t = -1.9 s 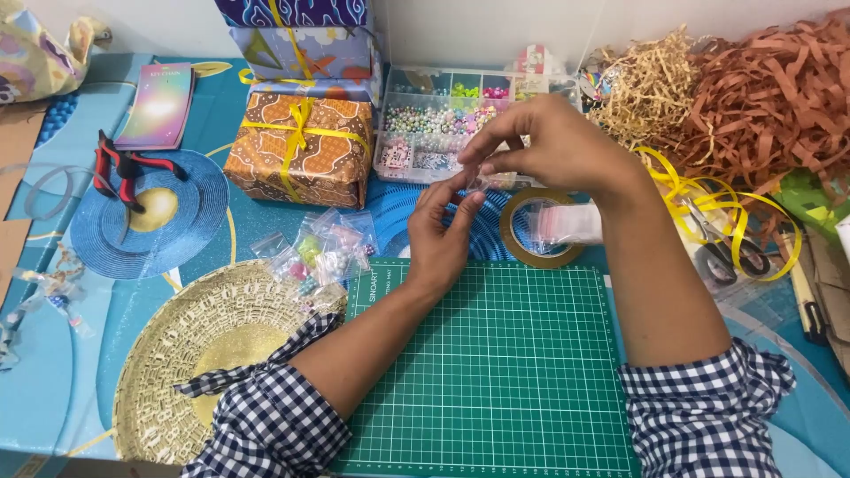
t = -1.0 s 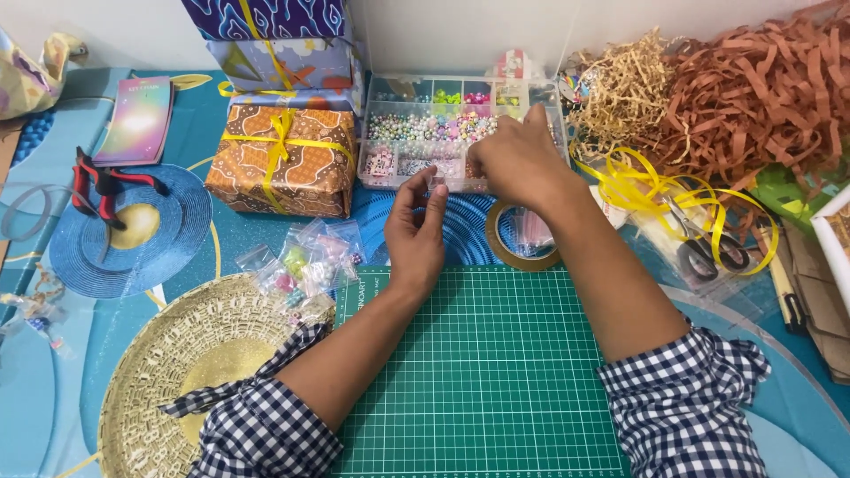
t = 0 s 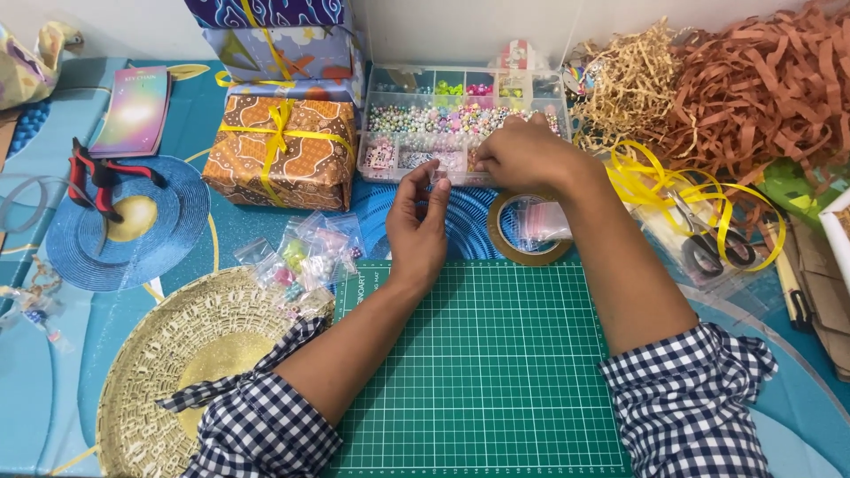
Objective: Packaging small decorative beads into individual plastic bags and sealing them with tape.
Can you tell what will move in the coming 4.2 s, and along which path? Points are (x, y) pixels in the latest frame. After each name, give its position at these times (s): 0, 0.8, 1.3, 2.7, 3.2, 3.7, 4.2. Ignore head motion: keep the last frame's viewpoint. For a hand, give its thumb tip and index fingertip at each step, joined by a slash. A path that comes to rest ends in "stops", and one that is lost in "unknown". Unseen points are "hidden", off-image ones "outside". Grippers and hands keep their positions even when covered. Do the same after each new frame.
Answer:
small clear zip bag for gold beads: (438, 178) (438, 178) (444, 183) (461, 197) (459, 198) (456, 199) (451, 200)
left hand: (444, 182)/(437, 164) (444, 182)/(439, 163) (442, 177)/(450, 164) (451, 185)/(469, 178) stops
right hand: (483, 170)/(483, 177) (485, 165)/(486, 179) (484, 169)/(476, 179) (460, 175)/(455, 184) (461, 179)/(453, 183) (453, 189)/(446, 187) (483, 155)/(484, 155)

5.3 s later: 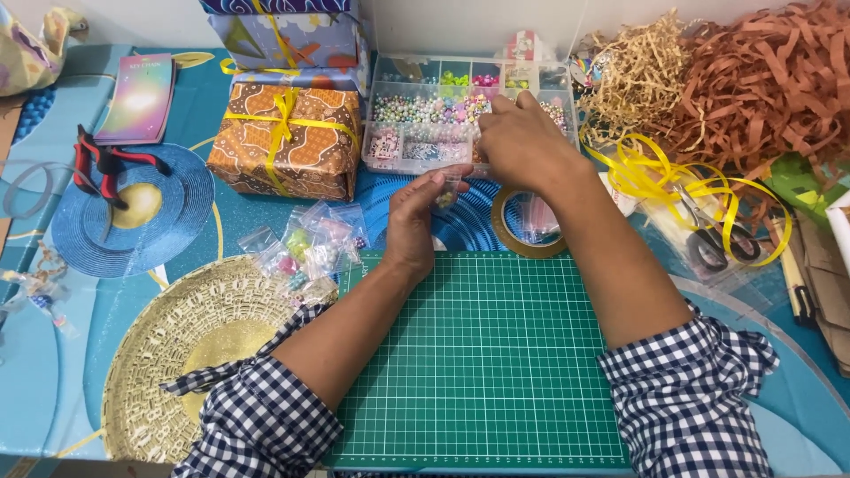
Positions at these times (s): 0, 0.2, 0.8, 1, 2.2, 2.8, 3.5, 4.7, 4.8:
right hand: (484, 165)/(490, 165) (489, 161)/(490, 168) (500, 160)/(503, 176) (492, 171)/(500, 177) (442, 162)/(438, 164) (491, 143)/(491, 145) (464, 149)/(461, 145) (483, 150)/(484, 152) (483, 152)/(487, 153)

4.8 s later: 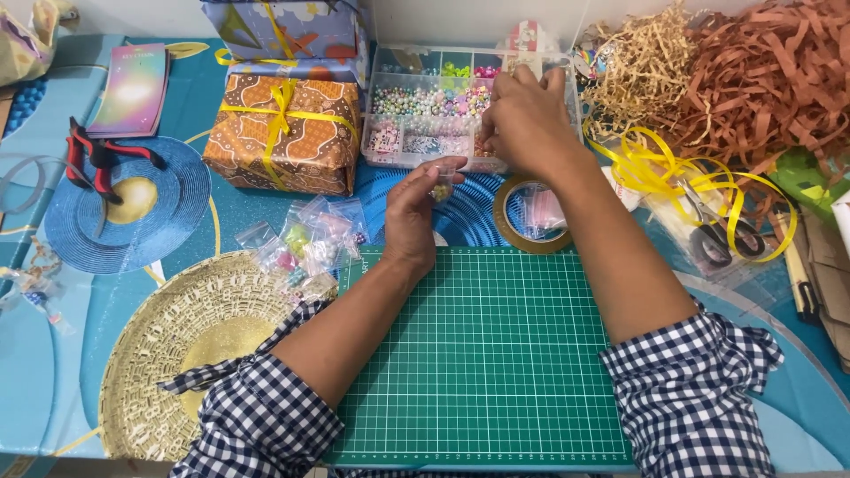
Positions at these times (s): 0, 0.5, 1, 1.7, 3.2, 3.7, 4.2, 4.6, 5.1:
left hand: (438, 167)/(461, 160) (446, 169)/(467, 155) (443, 170)/(468, 164) (441, 171)/(465, 162) (442, 169)/(466, 162) (440, 169)/(465, 162) (441, 170)/(465, 161) (441, 170)/(465, 162) (454, 176)/(466, 163)
right hand: (485, 146)/(489, 146) (459, 158)/(457, 151) (472, 132)/(470, 126) (501, 147)/(511, 145) (488, 159)/(493, 157) (486, 143)/(487, 138) (483, 144)/(489, 142) (477, 143)/(483, 136) (458, 169)/(457, 161)

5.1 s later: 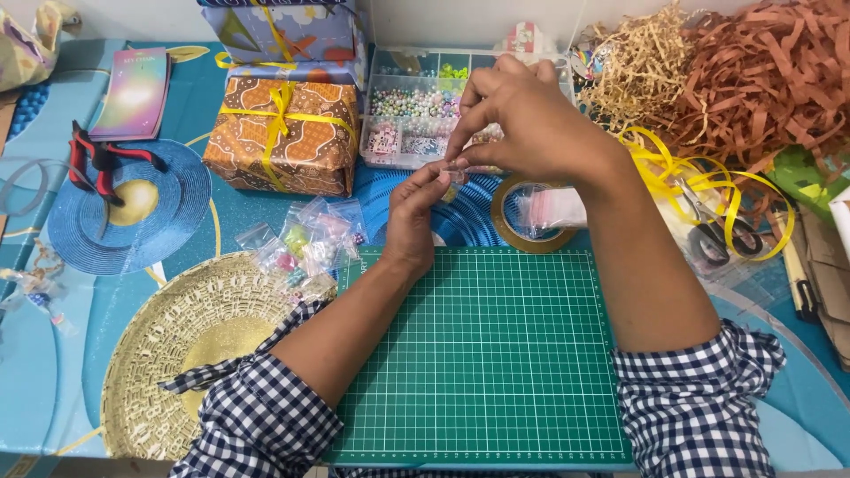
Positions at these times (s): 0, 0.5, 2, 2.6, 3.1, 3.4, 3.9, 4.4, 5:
small clear zip bag for gold beads: (450, 185) (448, 186) (446, 187) (447, 186) (447, 186) (449, 186) (450, 185) (461, 157) (475, 154)
left hand: (450, 176)/(463, 163) (446, 176)/(463, 163) (444, 174)/(463, 168) (444, 173)/(464, 174) (444, 173)/(463, 161) (446, 174)/(464, 161) (446, 174)/(465, 173) (447, 167)/(449, 152) (450, 169)/(452, 169)
right hand: (454, 169)/(453, 161) (495, 146)/(497, 145) (485, 138)/(491, 136) (474, 145)/(475, 143) (472, 153)/(477, 150) (480, 143)/(476, 138) (454, 163)/(449, 163) (472, 158)/(475, 149) (480, 150)/(487, 144)

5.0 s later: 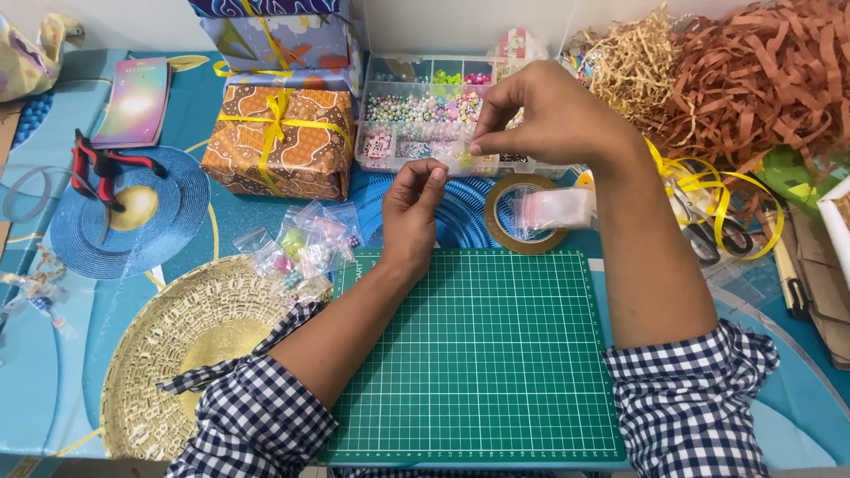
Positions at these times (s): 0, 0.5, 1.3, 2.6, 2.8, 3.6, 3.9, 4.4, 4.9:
small clear zip bag for gold beads: (466, 157) (474, 178) (476, 172) (461, 187) (464, 186) (470, 181) (466, 184) (461, 191) (468, 197)
left hand: (443, 172)/(445, 172) (453, 173)/(456, 156) (456, 177)/(457, 164) (454, 173)/(453, 174) (455, 176)/(453, 180) (455, 171)/(454, 173) (451, 176)/(450, 183) stops
right hand: (471, 152)/(477, 147) (478, 169)/(477, 168) (471, 163)/(476, 168) (463, 175)/(458, 174) (460, 177)/(456, 178) (479, 171)/(478, 175) (474, 178)/(472, 179) (452, 186)/(453, 187) (463, 183)/(461, 187)

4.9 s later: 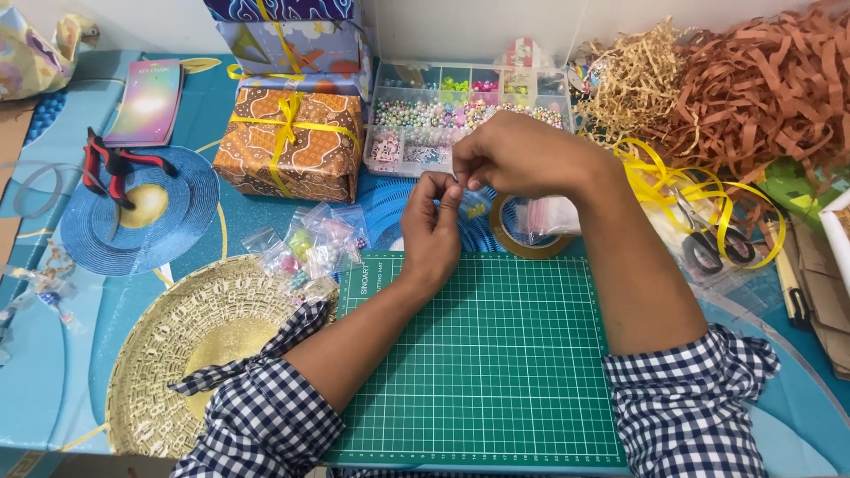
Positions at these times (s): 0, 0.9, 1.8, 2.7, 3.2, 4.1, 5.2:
small clear zip bag for gold beads: (474, 202) (334, 277) (348, 281) (367, 266) stops
pack of empty zip bags: (551, 215) (551, 215) (551, 215) (551, 215) (573, 214) (545, 245) (557, 224)
left hand: (453, 187)/(458, 194) (486, 209)/(489, 210) (285, 369)/(254, 197) (340, 289)/(323, 212) (466, 277)/(465, 239) (508, 247)/(513, 233) (473, 209)/(474, 214)
right hand: (469, 188)/(467, 192) (327, 258)/(331, 256) (394, 301)/(397, 263) (371, 251)/(366, 222) (600, 208)/(629, 180) (551, 272)/(561, 222) (548, 241)/(580, 189)

